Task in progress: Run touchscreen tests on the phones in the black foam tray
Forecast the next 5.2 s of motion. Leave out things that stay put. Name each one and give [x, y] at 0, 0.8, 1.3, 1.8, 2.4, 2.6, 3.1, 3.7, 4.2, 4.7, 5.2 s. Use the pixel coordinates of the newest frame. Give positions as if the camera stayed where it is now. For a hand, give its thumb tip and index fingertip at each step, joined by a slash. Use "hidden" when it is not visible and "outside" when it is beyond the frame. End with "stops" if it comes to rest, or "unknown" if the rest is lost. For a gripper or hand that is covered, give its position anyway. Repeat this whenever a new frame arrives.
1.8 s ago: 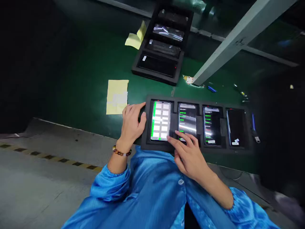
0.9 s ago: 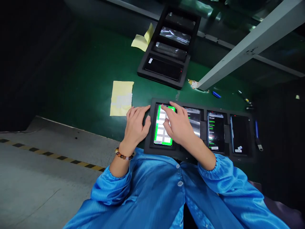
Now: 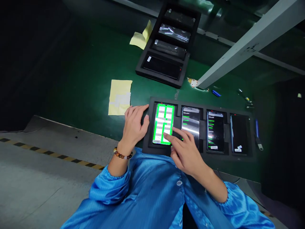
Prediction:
left hand: [147, 116]/[150, 106] [147, 116]/[150, 106] [147, 116]/[149, 106] [147, 116]/[150, 107] [147, 116]/[149, 107] [147, 116]/[150, 107] [147, 115]/[149, 106] [147, 115]/[149, 107] [146, 116]/[149, 107] [159, 118]/[157, 106] [155, 115]/[159, 114]
right hand: [173, 148]/[161, 134] [172, 138]/[162, 126] [172, 132]/[162, 120] [172, 130]/[161, 120] [176, 124]/[169, 116] [164, 128]/[155, 119] [176, 142]/[166, 131] [172, 153]/[160, 142] [188, 153]/[179, 142] [238, 144]/[235, 133] [228, 147]/[220, 136]

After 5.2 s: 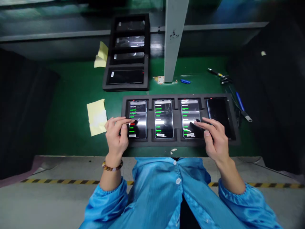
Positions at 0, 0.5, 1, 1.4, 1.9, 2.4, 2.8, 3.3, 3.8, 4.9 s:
left hand: [124, 124]/[132, 122] [127, 122]/[132, 114] [125, 125]/[133, 120] [129, 125]/[134, 116] [130, 126]/[135, 116] [127, 125]/[132, 116] [123, 126]/[131, 119] [123, 127]/[132, 121] [125, 130]/[133, 125] [148, 116]/[139, 101]
right hand: [205, 131]/[196, 123] [197, 121]/[192, 111] [198, 127]/[188, 119] [197, 124]/[188, 115] [199, 124]/[191, 114] [184, 129]/[173, 122] [173, 126]/[162, 120] [172, 118]/[163, 110] [171, 128]/[161, 123] [200, 121]/[198, 111]

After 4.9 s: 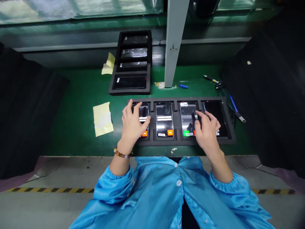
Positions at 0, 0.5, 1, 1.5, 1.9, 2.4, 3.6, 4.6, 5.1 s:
left hand: [150, 117]/[142, 104] [139, 124]/[140, 117] [139, 123]/[138, 116] [139, 124]/[139, 117] [138, 125]/[141, 120] [138, 125]/[139, 117] [136, 123]/[134, 115] [149, 123]/[142, 111] [147, 121]/[141, 108]
right hand: [198, 122]/[196, 112] [193, 117]/[188, 109] [192, 116]/[192, 108] [193, 117]/[192, 111] [173, 126]/[166, 117] [196, 124]/[190, 118] [192, 124]/[190, 115] [190, 125]/[187, 116] [177, 118]/[186, 104]

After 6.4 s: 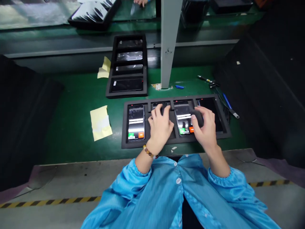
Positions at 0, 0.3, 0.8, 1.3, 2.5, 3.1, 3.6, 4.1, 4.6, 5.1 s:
left hand: [168, 121]/[171, 107] [165, 119]/[161, 104] [133, 123]/[129, 115] [126, 134]/[121, 126] [129, 124]/[128, 116] [127, 137]/[132, 131] [131, 134]/[134, 124] [133, 129]/[130, 118] [144, 112]/[132, 100] [144, 114]/[133, 101]
right hand: [194, 117]/[195, 109] [193, 137]/[187, 129] [164, 141]/[154, 132] [141, 145]/[132, 138] [184, 128]/[178, 121] [174, 128]/[169, 120] [171, 126]/[168, 117] [170, 123]/[166, 113] [167, 117]/[164, 109] [167, 119]/[165, 112]

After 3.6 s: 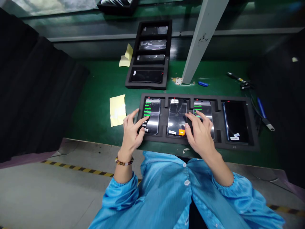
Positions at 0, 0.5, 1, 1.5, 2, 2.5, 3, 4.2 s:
left hand: [144, 126]/[148, 117] [147, 121]/[146, 110] [160, 107]/[149, 92] [159, 108]/[150, 93] [161, 109]/[149, 92] [145, 117]/[148, 115] [145, 112]/[149, 106] [166, 124]/[171, 118]
right hand: [187, 126]/[185, 115] [187, 122]/[183, 111] [185, 116]/[182, 106] [184, 117]/[182, 110] [185, 113]/[184, 105] [213, 126]/[204, 120] [210, 120]/[205, 110] [214, 127]/[205, 118]

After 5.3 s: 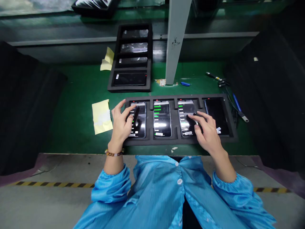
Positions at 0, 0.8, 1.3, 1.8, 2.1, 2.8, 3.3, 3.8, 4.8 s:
left hand: [131, 116]/[136, 106] [131, 125]/[127, 112] [132, 116]/[125, 104] [133, 118]/[124, 106] [131, 118]/[124, 106] [134, 124]/[127, 107] [136, 129]/[127, 107] [134, 126]/[125, 106] [132, 112]/[125, 106]
right hand: [197, 126]/[190, 116] [185, 130]/[176, 122] [188, 129]/[180, 121] [188, 128]/[181, 121] [188, 128]/[181, 121] [188, 128]/[181, 121] [188, 127]/[181, 121] [188, 127]/[181, 120] [197, 125]/[191, 118]

